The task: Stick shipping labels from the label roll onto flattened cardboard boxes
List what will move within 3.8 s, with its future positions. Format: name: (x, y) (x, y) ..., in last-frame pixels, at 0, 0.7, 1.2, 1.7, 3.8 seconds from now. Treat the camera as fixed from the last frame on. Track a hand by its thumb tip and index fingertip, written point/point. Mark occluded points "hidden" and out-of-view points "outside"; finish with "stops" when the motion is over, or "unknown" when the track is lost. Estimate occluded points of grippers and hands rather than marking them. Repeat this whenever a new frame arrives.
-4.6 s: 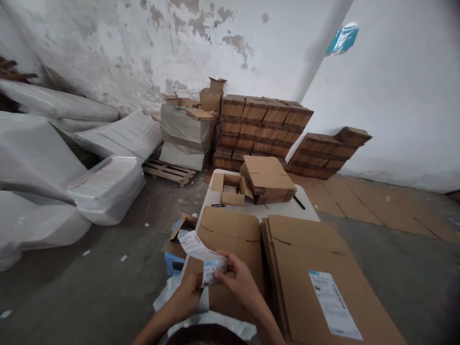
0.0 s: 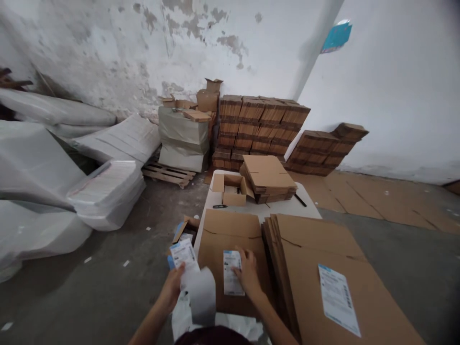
strip of shipping labels: (187, 264) (206, 277) (205, 249) (166, 270) (170, 259)
flattened cardboard box: (231, 259) (274, 272) (334, 289) (334, 289) hidden
white shipping label: (233, 272) (276, 283) (350, 313) (350, 313) hidden
white shipping label: hidden hidden (225, 270) (240, 271) (348, 288)
left hand: (186, 263)/(189, 262) (205, 267)/(208, 268) unknown
right hand: (239, 262)/(240, 250) (319, 261)/(325, 261) (241, 273)/(239, 262) (242, 246)/(240, 249) (230, 257)/(232, 255)

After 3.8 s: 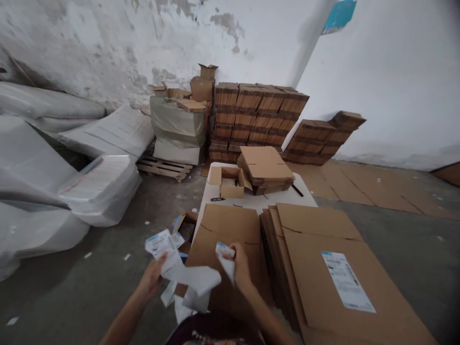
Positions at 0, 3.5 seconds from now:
strip of shipping labels: (168, 257) (184, 260)
white shipping label: (226, 259) (348, 281)
left hand: (170, 255)/(173, 251) (182, 256)/(186, 254)
right hand: (229, 254)/(231, 251) (237, 247)/(238, 240)

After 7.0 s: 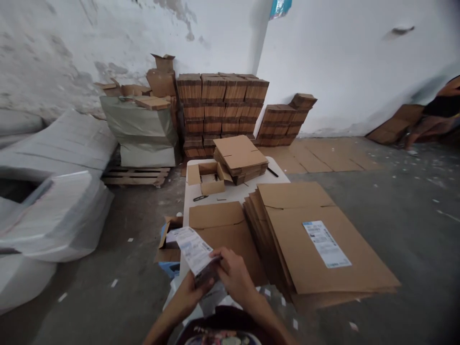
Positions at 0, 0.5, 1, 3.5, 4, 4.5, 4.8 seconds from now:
strip of shipping labels: (193, 249) (166, 271) (181, 275) (189, 254) (169, 267) (173, 261) (176, 257)
flattened cardboard box: (224, 240) (224, 240) (218, 246) (317, 237) stops
white shipping label: (207, 272) (216, 248) (321, 244) stops
white shipping label: hidden hidden hidden (206, 290) (211, 253) (214, 241) (216, 236)
left hand: (209, 273)/(210, 259) (165, 266)/(169, 259) (183, 271)/(186, 268) (194, 261)/(203, 258) (168, 266)/(172, 260) unknown
right hand: (215, 269)/(206, 258) (222, 244)/(222, 240) (239, 250)/(245, 243) (209, 272)/(201, 270) (222, 238)/(226, 238) (225, 232)/(229, 232) (228, 225)/(229, 221)

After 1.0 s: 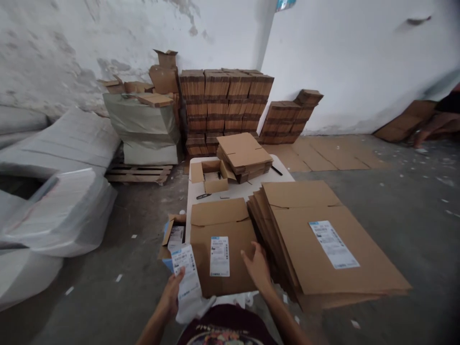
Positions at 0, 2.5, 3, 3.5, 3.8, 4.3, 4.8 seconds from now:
strip of shipping labels: (185, 273) (195, 253) (174, 265) (178, 260) (181, 256) (181, 256) (170, 274)
flattened cardboard box: (223, 245) (328, 239) stops
white shipping label: hidden (212, 290) (216, 252) (219, 240) (221, 235) (209, 245) (230, 220)
left hand: (187, 269)/(190, 266) (198, 260)/(208, 257) (172, 264)/(176, 258) unknown
right hand: (244, 249)/(250, 242) (215, 272)/(206, 270) (227, 237)/(231, 237) (231, 231)/(235, 231) (234, 225)/(234, 220) (217, 256)/(216, 255) (240, 227)/(237, 227)

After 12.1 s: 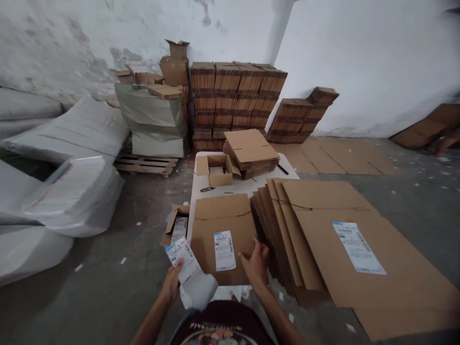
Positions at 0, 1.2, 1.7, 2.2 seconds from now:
strip of shipping labels: (185, 264) (190, 254) (203, 250) (169, 251)
flattened cardboard box: (224, 240) (333, 223) stops
white shipping label: (224, 250) (339, 232) (335, 230) (335, 230)
white shipping label: hidden hidden (207, 279) (218, 236)
left hand: (185, 259)/(188, 257) (197, 256)/(194, 248) (199, 246)/(208, 253) (166, 252)/(166, 245)
right hand: (242, 251)/(254, 237) (350, 254)/(392, 262) (218, 257)/(207, 260) (236, 228)/(233, 230)

